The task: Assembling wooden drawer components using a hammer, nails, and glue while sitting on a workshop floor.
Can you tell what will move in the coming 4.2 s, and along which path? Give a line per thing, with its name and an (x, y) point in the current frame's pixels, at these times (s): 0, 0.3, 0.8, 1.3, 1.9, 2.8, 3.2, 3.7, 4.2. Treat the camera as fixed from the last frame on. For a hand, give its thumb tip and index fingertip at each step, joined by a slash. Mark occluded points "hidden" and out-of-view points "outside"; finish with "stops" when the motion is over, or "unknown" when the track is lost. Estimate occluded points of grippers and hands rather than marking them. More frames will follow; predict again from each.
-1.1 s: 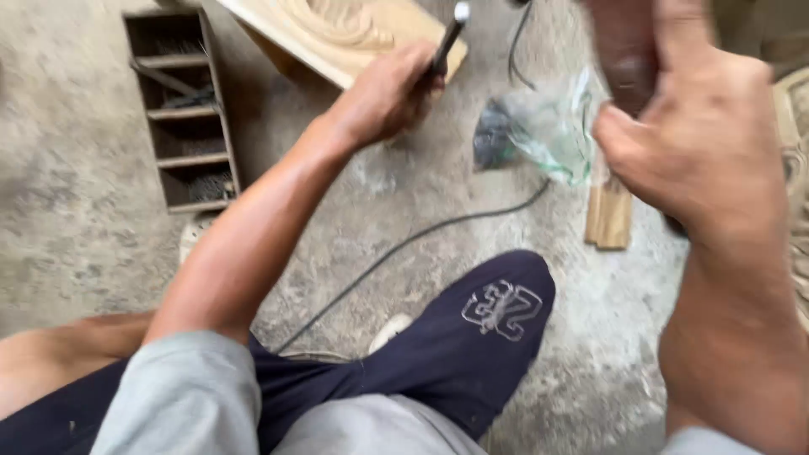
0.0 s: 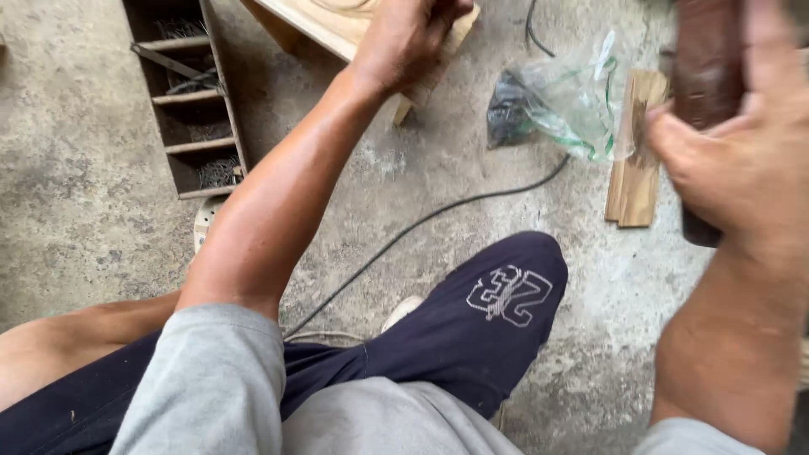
claw hammer with wooden handle: (708, 76) (800, 128) (665, 32) (586, 21) (530, 151) (436, 134) (489, 154) (494, 144) (504, 132)
metal nail punch: (443, 16) (445, 9) (449, 3) outside (216, 2) (260, 83) (329, 143) (196, 63) (182, 38)
wooden drawer with carved front: (341, 13) (341, 13) (341, 13) (341, 13) (356, 7) (310, 23) (345, 71) (372, 55) (372, 55)
right hand: (657, 103)/(715, 1) (675, 64)/(701, 36) (634, 17)/(647, 30) (590, 74)/outside (498, 167)/(525, 123) (437, 171)/(449, 124) (471, 156)/(501, 116) (477, 145)/(501, 110) (485, 135)/(503, 101)

